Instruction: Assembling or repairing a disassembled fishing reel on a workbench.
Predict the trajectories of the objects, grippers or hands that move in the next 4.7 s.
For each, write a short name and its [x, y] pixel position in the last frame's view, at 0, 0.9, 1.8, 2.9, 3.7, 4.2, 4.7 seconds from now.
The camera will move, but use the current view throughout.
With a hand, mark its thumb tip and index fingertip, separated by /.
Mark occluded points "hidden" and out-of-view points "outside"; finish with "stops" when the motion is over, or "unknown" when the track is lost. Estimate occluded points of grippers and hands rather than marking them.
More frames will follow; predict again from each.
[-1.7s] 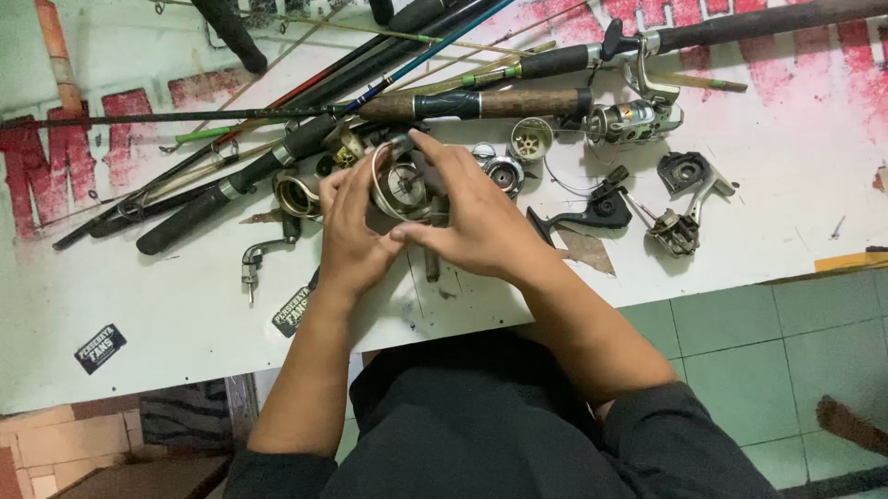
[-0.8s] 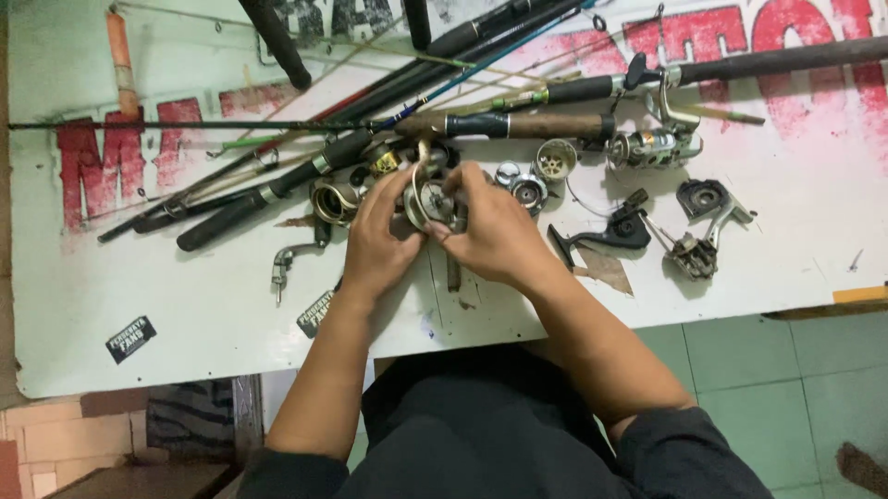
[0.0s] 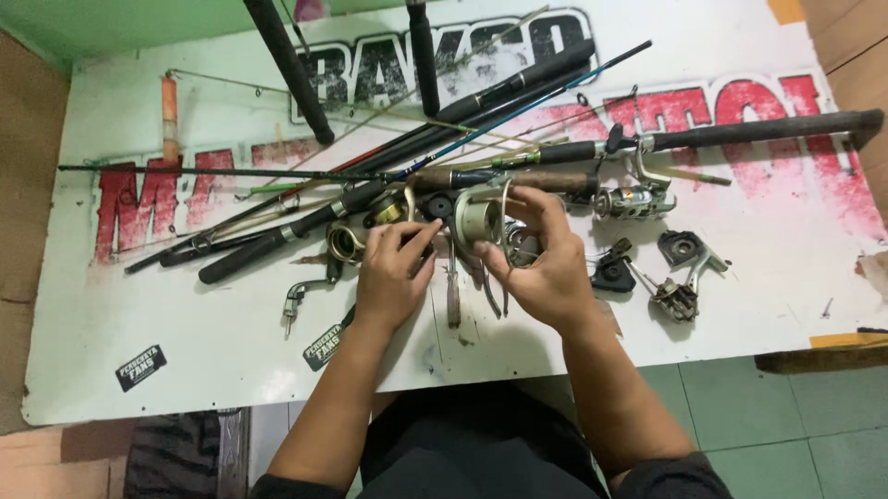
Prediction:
silver reel rotor with bail wire: [479, 220] [416, 239] [419, 255] [418, 255] [430, 250] [429, 255] [425, 261]
small gray cleaning cloth: [413, 245] [485, 251] [460, 271] [458, 274] [460, 277] [448, 272] [457, 268]
left hand: [434, 261]/[439, 224] [420, 256]/[399, 227] [429, 276]/[403, 247] [431, 281]/[397, 249] [438, 281]/[423, 258] [435, 281]/[425, 245] [432, 285]/[424, 242]
right hand: [479, 250]/[510, 190] [501, 270]/[507, 234] [450, 286]/[447, 275] [455, 283]/[450, 272] [453, 300]/[442, 287] [452, 294]/[446, 284] [460, 280]/[454, 271]

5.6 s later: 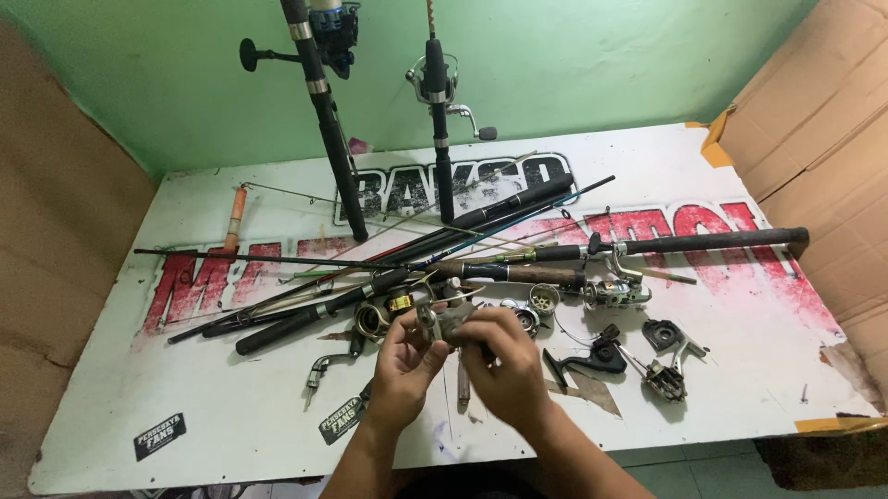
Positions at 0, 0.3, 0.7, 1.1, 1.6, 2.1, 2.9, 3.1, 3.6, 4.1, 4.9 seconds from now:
silver reel rotor with bail wire: [441, 323] [442, 325] [443, 324] [447, 328] [443, 328] [439, 327] [437, 326] [430, 325] [449, 332] [453, 338] [443, 332]
small gray cleaning cloth: [459, 324] [462, 321] [457, 326] [473, 323] [464, 321] [460, 322] [471, 335] [483, 339] [483, 340] [476, 326] [459, 335]
left hand: [442, 343]/[438, 310] [444, 345]/[440, 311] [444, 344]/[441, 312] [443, 345]/[442, 316] [441, 342]/[438, 315] [439, 342]/[428, 314] [433, 338]/[428, 305] [407, 328]/[412, 302] [419, 325]/[441, 301] [430, 336]/[449, 311] [428, 340]/[447, 318]
right hand: [463, 341]/[461, 329] [469, 335]/[467, 327] [462, 343]/[460, 336] [476, 330]/[478, 320] [474, 334]/[473, 326] [472, 335]/[469, 323] [471, 348]/[473, 332] [491, 340]/[491, 326] [484, 345]/[478, 329] [479, 335]/[482, 317] [463, 351]/[462, 336]

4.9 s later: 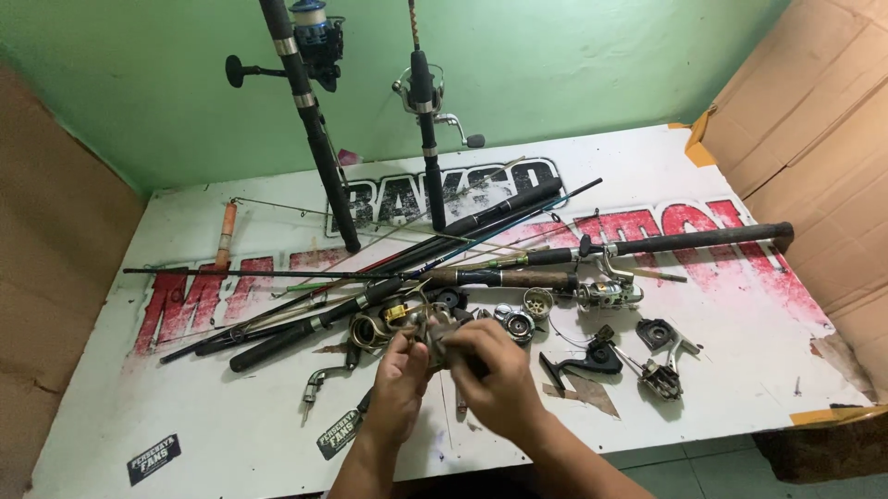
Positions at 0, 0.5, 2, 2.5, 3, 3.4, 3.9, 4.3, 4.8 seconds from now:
small gray cleaning cloth: [447, 338] [448, 336] [447, 343] [450, 338] [450, 338] [450, 336] [443, 335] [450, 331] [434, 323]
left hand: [417, 345]/[436, 323] [425, 350]/[428, 329] [417, 351]/[427, 331] [416, 352]/[428, 332] [415, 349]/[428, 332] [412, 349]/[427, 330] [402, 347]/[426, 335] [397, 342]/[425, 332] [404, 341]/[424, 326]

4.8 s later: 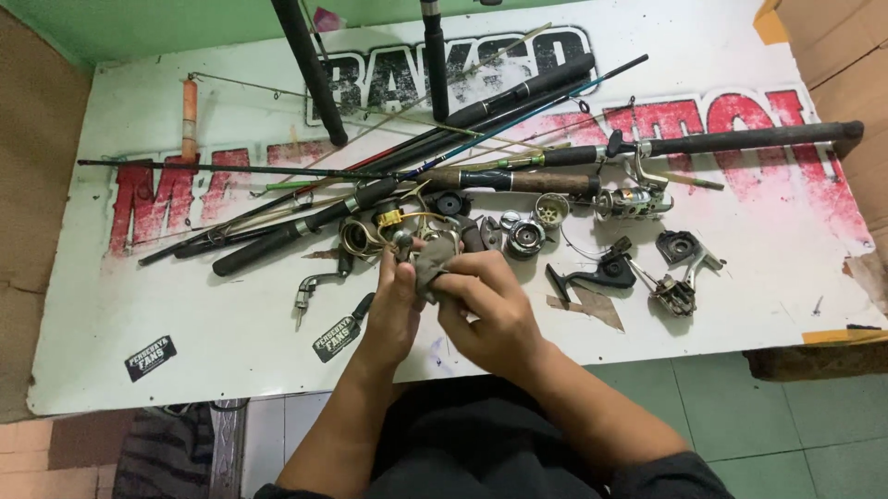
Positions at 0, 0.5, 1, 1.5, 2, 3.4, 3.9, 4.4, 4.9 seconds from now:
silver reel rotor with bail wire: [425, 254] [403, 248] [423, 240] [435, 246] [535, 232] [482, 226] [495, 222] stops
gold reel rotor: [358, 237] [358, 237] [358, 237] [358, 237] [358, 237] [364, 245] [374, 229] [415, 238] [433, 255]
small gray cleaning cloth: [436, 265] [554, 223] [592, 197] [571, 198] [571, 198] [571, 198] [571, 198] [570, 196] [470, 238]
left hand: [400, 266]/[425, 244] [379, 261]/[385, 238] [410, 258]/[405, 233] [441, 264]/[422, 235] [458, 268]/[454, 225] [387, 256]/[368, 230] [357, 232]/[366, 208] [411, 247]/[416, 216] [448, 277]/[442, 229]
right hand: [445, 295]/[440, 279] [558, 232]/[562, 217] [589, 214]/[598, 191] [512, 265]/[524, 217] [526, 260]/[524, 235] [480, 254]/[489, 223] [522, 240]/[531, 220] [573, 214]/[580, 195] [467, 263]/[464, 241]

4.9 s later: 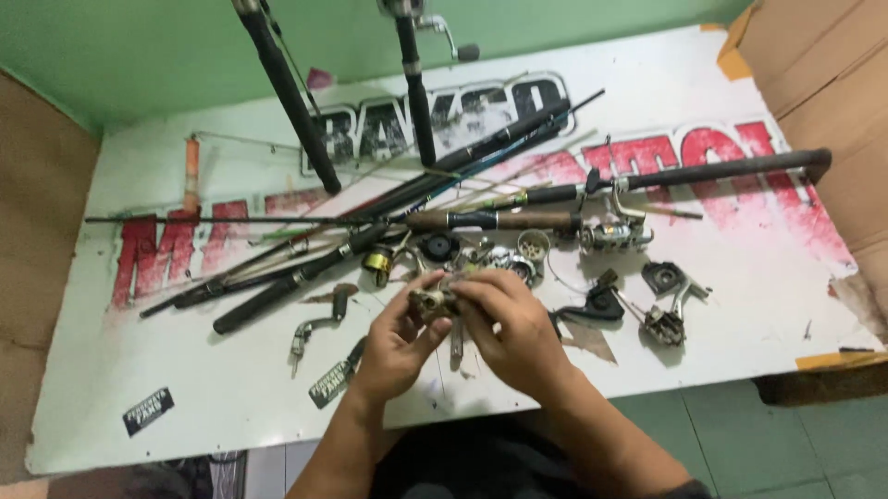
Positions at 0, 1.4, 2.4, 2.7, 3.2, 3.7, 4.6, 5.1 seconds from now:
small gray cleaning cloth: [459, 287] [472, 301] [474, 314] [470, 319] [470, 327] [467, 335] [473, 323] [471, 322]
left hand: [445, 323]/[438, 277] [443, 316]/[428, 274] [446, 321]/[432, 277] [444, 318]/[428, 275] [439, 318]/[416, 276] [439, 322]/[417, 278] stops
right hand: [462, 309]/[457, 288] [465, 318]/[466, 302] [467, 313]/[469, 298] [464, 317]/[467, 299] [463, 324]/[462, 303] [462, 330]/[461, 312] [467, 316]/[466, 300] [465, 321]/[468, 304]

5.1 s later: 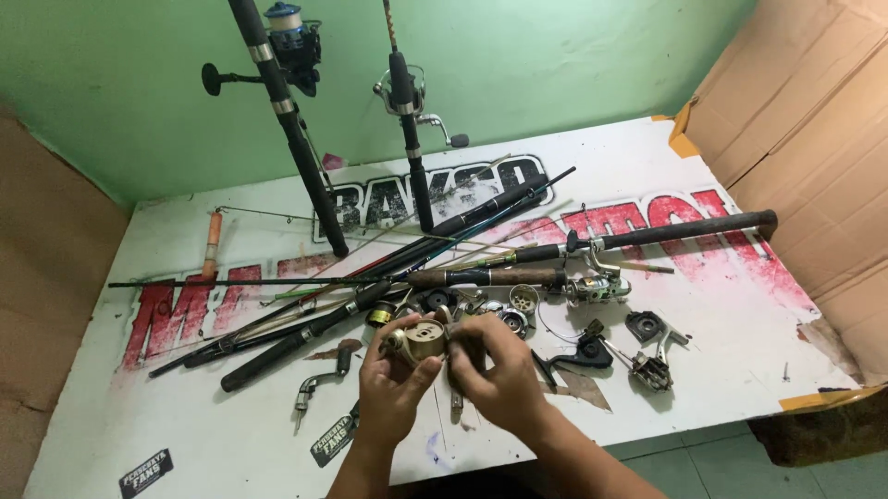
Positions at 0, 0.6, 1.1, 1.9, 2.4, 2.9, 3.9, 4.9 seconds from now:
gold reel rotor: [422, 340] [426, 344] [425, 343] [424, 343] [440, 339] [439, 332] [442, 345] [435, 347]
left hand: [438, 358]/[418, 319] [437, 359]/[420, 321] [437, 359]/[423, 322] [416, 352]/[424, 320] [416, 340]/[436, 318] [442, 362]/[437, 331] [438, 361]/[437, 338] [416, 360]/[427, 335]
right hand: [457, 351]/[459, 334] [463, 338]/[462, 327] [462, 344]/[461, 331] [459, 348]/[464, 323] [469, 356]/[480, 335] [453, 362]/[455, 341] [468, 350]/[467, 329] [467, 353]/[462, 332]

